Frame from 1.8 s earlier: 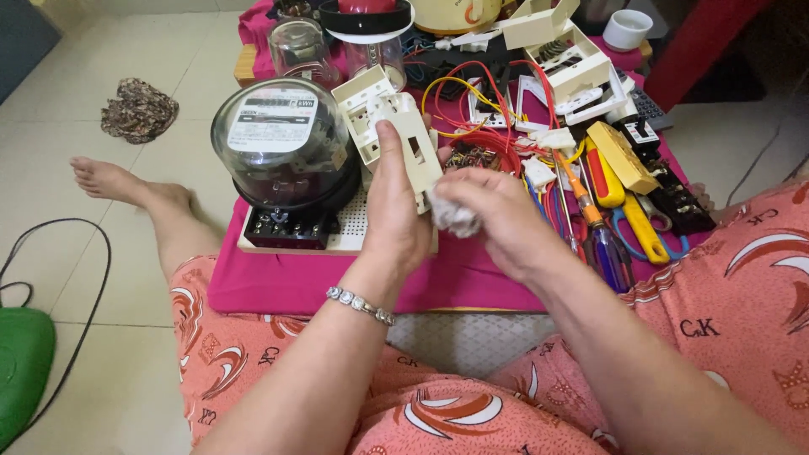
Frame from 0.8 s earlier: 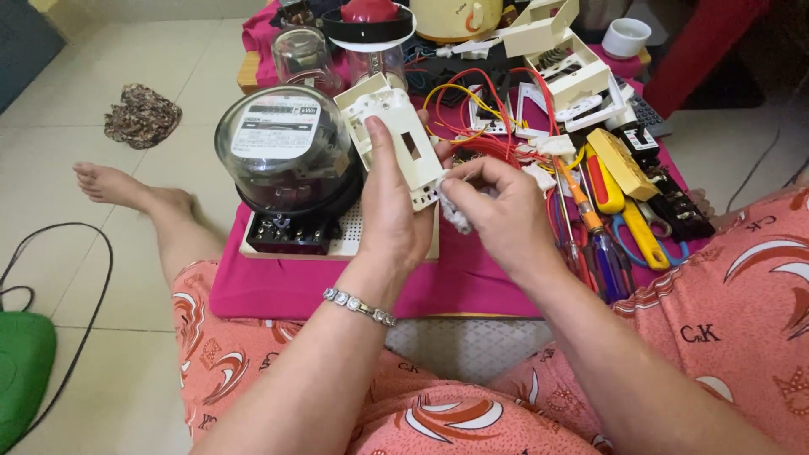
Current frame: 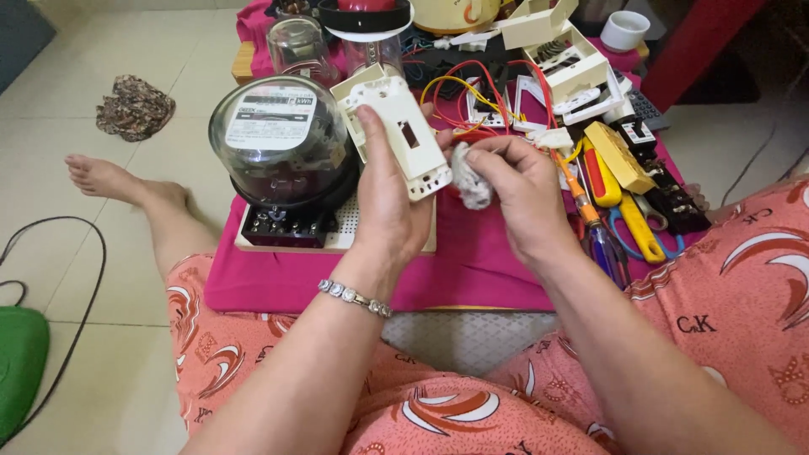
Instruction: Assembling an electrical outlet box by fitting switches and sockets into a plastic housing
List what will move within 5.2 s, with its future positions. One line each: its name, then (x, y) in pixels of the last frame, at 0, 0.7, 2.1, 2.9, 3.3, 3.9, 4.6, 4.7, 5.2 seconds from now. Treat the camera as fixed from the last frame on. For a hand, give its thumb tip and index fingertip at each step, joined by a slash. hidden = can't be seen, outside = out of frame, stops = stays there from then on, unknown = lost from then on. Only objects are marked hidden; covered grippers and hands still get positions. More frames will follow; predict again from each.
white switch plate with a small slot: (404, 136) (389, 139) (397, 140) (406, 145) (408, 142) (408, 143) (406, 149) (402, 150) (411, 142)
small grey-white wiping rag: (469, 178) (446, 181) (434, 194) (456, 188) (457, 188) (443, 191) (446, 195) stops
left hand: (349, 111)/(420, 101) (322, 118)/(385, 105) (340, 118)/(401, 115) (356, 123)/(413, 119) (353, 116)/(420, 111) (359, 122)/(420, 116) (354, 122)/(419, 116) (346, 121)/(413, 117) (359, 113)/(429, 114)
right hand: (466, 154)/(463, 146) (441, 202)/(435, 157) (414, 205)/(410, 182) (429, 193)/(433, 178) (433, 190)/(443, 177) (431, 197)/(430, 185) (429, 197)/(436, 171) (437, 193)/(447, 167) (436, 194)/(449, 172)

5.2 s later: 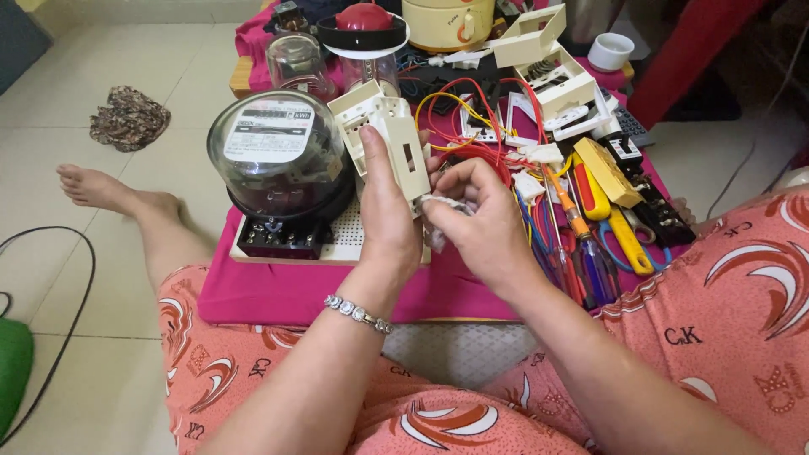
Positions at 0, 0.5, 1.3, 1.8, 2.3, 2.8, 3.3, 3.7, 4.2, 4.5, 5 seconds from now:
white switch plate with a small slot: (406, 158) (413, 161) (406, 163) (399, 165) (400, 161) (402, 163) (404, 167) (419, 178) (419, 179) (434, 193) (459, 208)
small grey-white wiping rag: (442, 207) (445, 208) (439, 210) (432, 217) (435, 214) (433, 212) (432, 200) (451, 193) (436, 198) (444, 182) (476, 171)
left hand: (357, 130)/(423, 132) (375, 133)/(426, 136) (364, 133)/(419, 134) (356, 137)/(411, 137) (351, 134)/(415, 134) (360, 139)/(418, 137) (356, 139)/(408, 136) (367, 153)/(422, 149) (380, 159)/(433, 167) (404, 159)/(444, 171) (444, 169)/(460, 169)
right hand: (430, 209)/(442, 187) (430, 213)/(437, 193) (419, 215)/(425, 197) (417, 224)/(420, 202) (417, 219)/(424, 198) (416, 210)/(428, 195) (417, 209)/(418, 184) (427, 198)/(425, 174) (425, 203)/(420, 175) (429, 193)/(428, 165) (471, 175)/(471, 158)

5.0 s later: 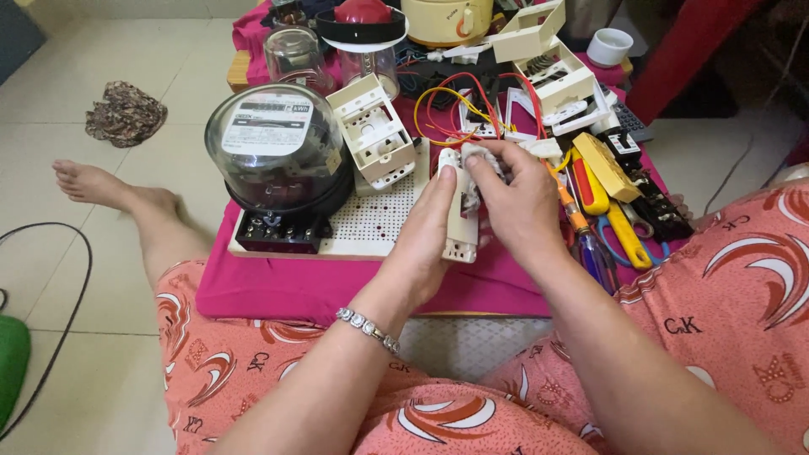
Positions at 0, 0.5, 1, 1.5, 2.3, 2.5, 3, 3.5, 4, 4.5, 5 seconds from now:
white switch plate with a small slot: (461, 202) (449, 194) (439, 184) (402, 169) (440, 187) (430, 190) (423, 197) (408, 181) (414, 185) (426, 195) (408, 184)
small grey-white wiping rag: (478, 164) (474, 170) (468, 179) (445, 196) (468, 204) (453, 218) (464, 194) (463, 167) (435, 185) (446, 189) (446, 190)
left hand: (446, 162)/(462, 163) (432, 160)/(438, 152) (418, 156)/(434, 158) (370, 145)/(388, 142) (413, 151)/(413, 159) (419, 152)/(409, 168) (397, 147)/(411, 161) (361, 141)/(413, 141) (366, 146)/(415, 145) (385, 160)/(430, 165) (358, 146)/(414, 148)
right hand: (474, 168)/(473, 152) (470, 174)/(472, 157) (457, 176)/(463, 163) (442, 182)/(433, 184) (449, 203)/(455, 205) (437, 222)/(443, 221) (447, 179)/(444, 179) (471, 158)/(464, 124) (428, 213)/(427, 168) (444, 198)/(441, 179) (441, 193)/(434, 180)

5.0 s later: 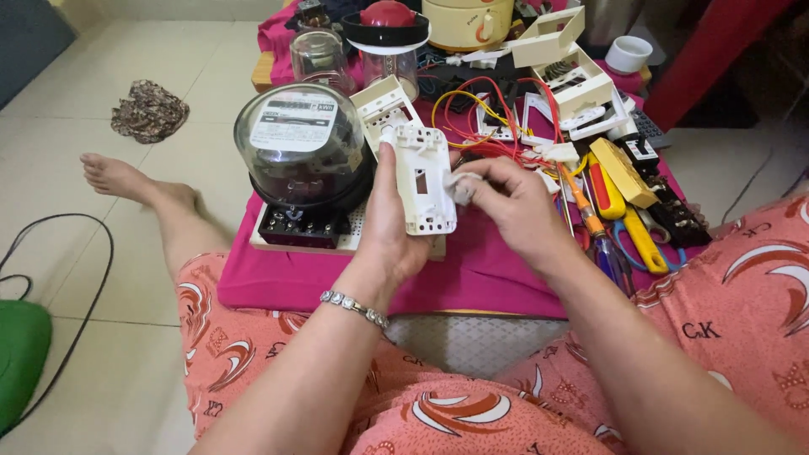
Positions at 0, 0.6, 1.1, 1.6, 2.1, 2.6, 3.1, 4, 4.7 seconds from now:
white switch plate with a small slot: (423, 179) (444, 181) (454, 182) (463, 199) (448, 186) (467, 181) (466, 186) (432, 179) (440, 182)
small grey-white wiping rag: (461, 186) (444, 202) (454, 193) (471, 171) (450, 180) (473, 163) (475, 147) (460, 190) (471, 180)
left hand: (376, 140)/(429, 144) (400, 153)/(447, 163) (413, 156)/(450, 169) (432, 151)/(462, 162) (422, 154)/(447, 161) (439, 140)/(466, 141) (443, 151)/(467, 149) (390, 143)/(440, 144) (397, 140)/(448, 147)
right hand: (456, 189)/(449, 176) (439, 202)/(433, 186) (446, 189)/(445, 176) (475, 165)/(478, 149) (456, 184)/(443, 167) (477, 158)/(466, 151) (465, 164)/(474, 148) (458, 198)/(453, 180) (468, 184)/(462, 164)

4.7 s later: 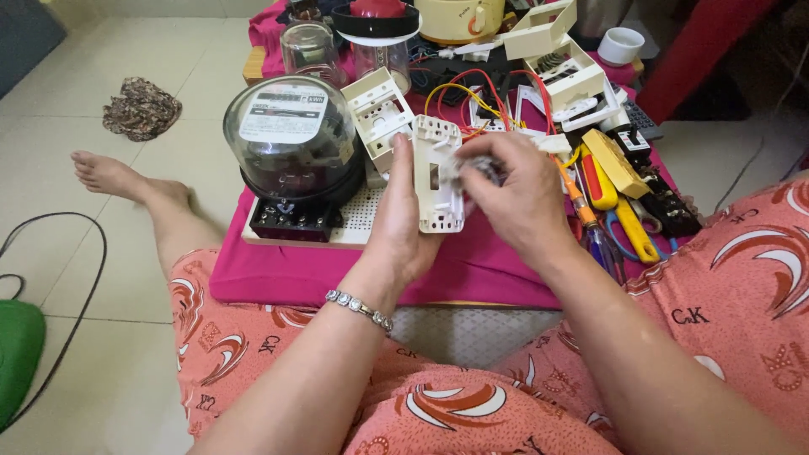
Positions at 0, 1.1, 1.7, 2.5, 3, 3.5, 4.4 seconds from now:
white switch plate with a small slot: (436, 174) (425, 170) (425, 174) (425, 177) (426, 179) (420, 168) (451, 210)
small grey-white wiping rag: (466, 172) (437, 191) (438, 181) (469, 159) (473, 167) (421, 199) (483, 149)
left hand: (393, 132)/(444, 140) (388, 137)/(434, 149) (385, 138)/(432, 142) (392, 140)/(414, 152) (406, 150)/(387, 140) (394, 140)/(435, 150) (445, 164)/(463, 167)
right hand: (463, 176)/(457, 156) (425, 209)/(423, 181) (436, 199)/(443, 194) (466, 155)/(468, 157) (468, 152)/(470, 154) (413, 207)/(415, 182) (478, 147)/(479, 148)

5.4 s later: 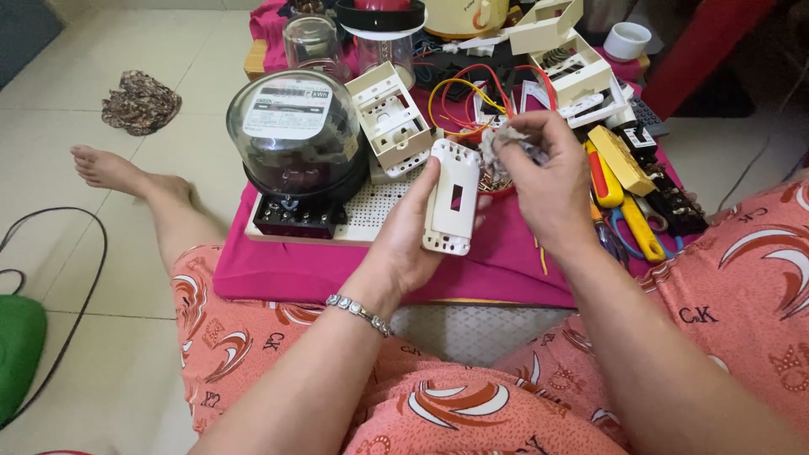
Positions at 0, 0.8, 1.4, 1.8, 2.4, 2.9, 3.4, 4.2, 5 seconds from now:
white switch plate with a small slot: (453, 197) (439, 179) (401, 158) (407, 110) (376, 114) stops
small grey-white wiping rag: (504, 145) (477, 160) (487, 201) (459, 174) (445, 118) (599, 137) (605, 125) (618, 100) (527, 183)
white rectangular cover frame: (597, 105) (597, 105) (597, 105) (597, 105) (597, 105) (597, 105) (584, 102) (609, 70) (459, 181)
left hand: (430, 155)/(461, 169) (402, 150)/(428, 144) (359, 142)/(371, 131) (357, 133)/(379, 128) (398, 159)/(417, 160) (449, 181)/(455, 166) (447, 187)/(455, 174) (446, 184)/(456, 172) (388, 154)/(432, 145)
right hand: (500, 148)/(500, 126) (461, 172)/(457, 150) (480, 178)/(468, 173) (440, 134)/(443, 153) (411, 123)/(434, 137) (584, 148)/(595, 140) (585, 127)/(611, 94) (611, 94)/(621, 53) (513, 148)/(517, 138)

